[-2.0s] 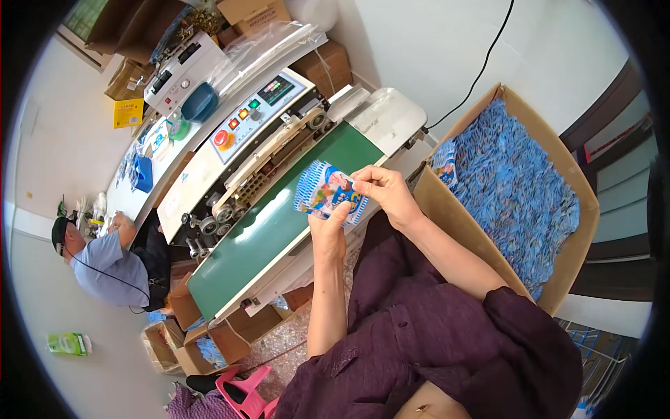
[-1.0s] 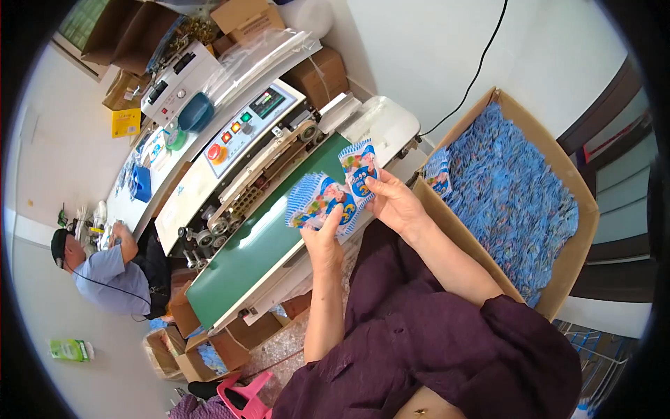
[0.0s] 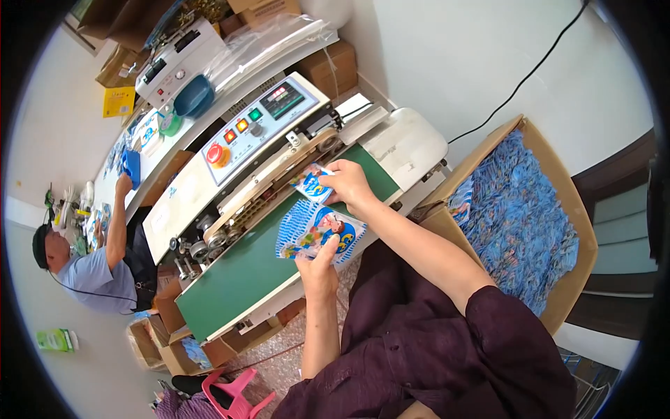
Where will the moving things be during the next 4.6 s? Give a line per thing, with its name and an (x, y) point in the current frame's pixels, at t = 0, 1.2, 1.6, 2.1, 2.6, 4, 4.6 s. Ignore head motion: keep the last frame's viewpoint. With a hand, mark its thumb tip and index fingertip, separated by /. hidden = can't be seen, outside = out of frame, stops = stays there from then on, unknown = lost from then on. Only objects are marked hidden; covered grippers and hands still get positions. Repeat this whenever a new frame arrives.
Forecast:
stack of blue candy packets: (319, 231) (337, 195) (333, 195) (329, 198) (316, 207) (316, 204) (304, 213)
blue candy packet: (314, 183) (203, 294) hidden hidden hidden hidden hidden
blue candy packet: hidden (362, 184) (356, 184) (374, 153) (348, 154) (205, 266) hidden
left hand: (337, 237)/(320, 218) (361, 205)/(343, 182) (354, 204)/(335, 183) (339, 204)/(323, 186) (326, 212)/(308, 194) (330, 202)/(318, 190) (319, 211)/(308, 198)
right hand: (321, 178)/(322, 173) (380, 170)/(378, 172) (364, 191)/(365, 178) (379, 157)/(369, 147) (342, 157)/(343, 157) (357, 148)/(355, 150) (330, 173)/(329, 175)

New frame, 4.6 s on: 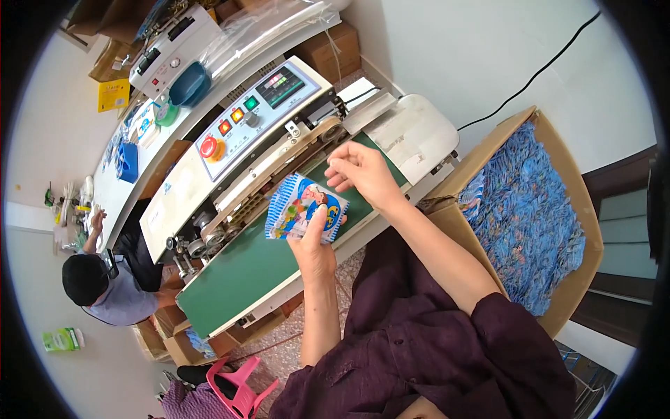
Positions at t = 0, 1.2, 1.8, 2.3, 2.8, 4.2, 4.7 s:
stack of blue candy packets: (306, 209) (313, 199) (310, 204) (324, 188) (316, 198) (315, 194) (303, 208)
blue candy packet: hidden (357, 144) (266, 216) (266, 216) (266, 216) hidden hidden
blue candy packet: hidden hidden (318, 205) (351, 159) (342, 158) (200, 283) hidden
blue candy packet: hidden hidden hidden hidden hidden (361, 133) (210, 273)
left hand: (322, 209)/(310, 194) (328, 196)/(315, 183) (325, 203)/(313, 190) (345, 185)/(334, 173) (335, 192)/(323, 179) (333, 191)/(323, 178) (321, 204)/(312, 190)
right hand: (333, 165)/(332, 168) (353, 143)/(352, 142) (336, 183)/(337, 182) (360, 159)/(352, 158) (342, 147)/(342, 152) (362, 136)/(359, 138) (324, 161)/(326, 161)

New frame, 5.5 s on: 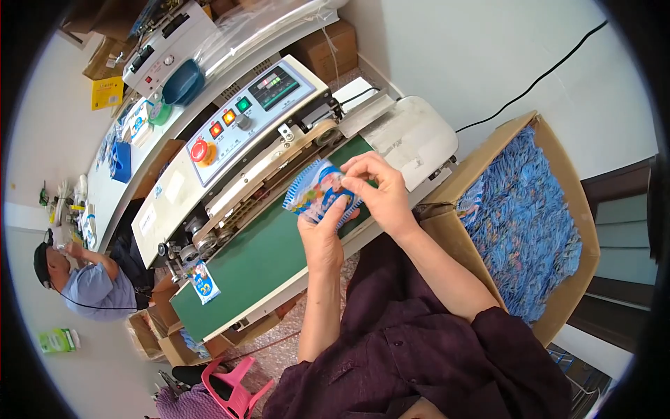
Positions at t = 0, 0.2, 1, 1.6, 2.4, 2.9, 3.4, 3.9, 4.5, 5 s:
stack of blue candy packets: (321, 193) (320, 191) (302, 210) (309, 200) (307, 202) (308, 204) (313, 200) (306, 208) (331, 195) (324, 192)
blue candy packet: (329, 192) (331, 184) (337, 162) (240, 242) (240, 242) hidden hidden hidden hidden hidden
blue candy packet: hidden hidden hidden (314, 198) (351, 148) (268, 213) (268, 213) (268, 213) hidden hidden
blue candy packet: hidden hidden hidden hidden hidden (314, 205) (337, 166) (336, 162) (243, 239) (243, 239)
blue candy packet: hidden hidden hidden hidden hidden hidden hidden hidden (329, 187) (361, 158)
left hand: (341, 198)/(329, 183) (342, 197)/(330, 180) (315, 206)/(309, 193) (325, 203)/(317, 188) (316, 199)/(311, 187) (316, 204)/(310, 192) (330, 198)/(324, 186) (322, 202)/(312, 190) (332, 199)/(332, 184) (330, 193)/(330, 182)
right hand: (348, 180)/(348, 178) (350, 176)/(344, 174) (337, 152)/(336, 158) (324, 185)/(327, 187) (348, 145)/(346, 152) (319, 180)/(323, 183) (345, 167)/(337, 163) (335, 149)/(339, 151) (341, 174)/(338, 180) (361, 154)/(351, 157)

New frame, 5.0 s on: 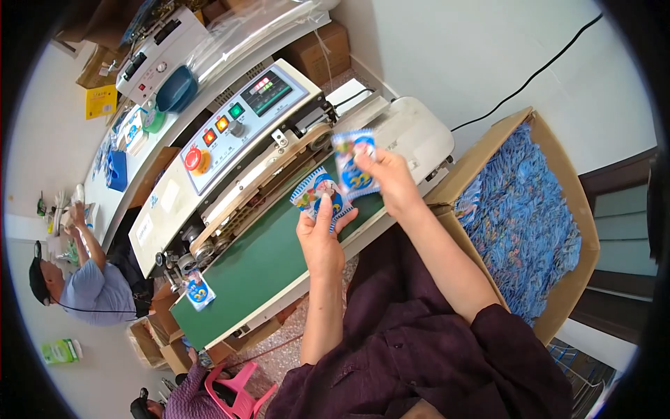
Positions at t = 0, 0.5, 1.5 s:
stack of blue candy packets: (320, 197) (309, 208) (339, 203)
blue candy packet: (356, 162) (316, 178) (199, 289)
left hand: (326, 198)/(326, 187) (310, 208)/(314, 195) (328, 200)/(324, 193)
right hand: (356, 158)/(346, 161) (319, 162)/(324, 165) (346, 201)/(340, 194)

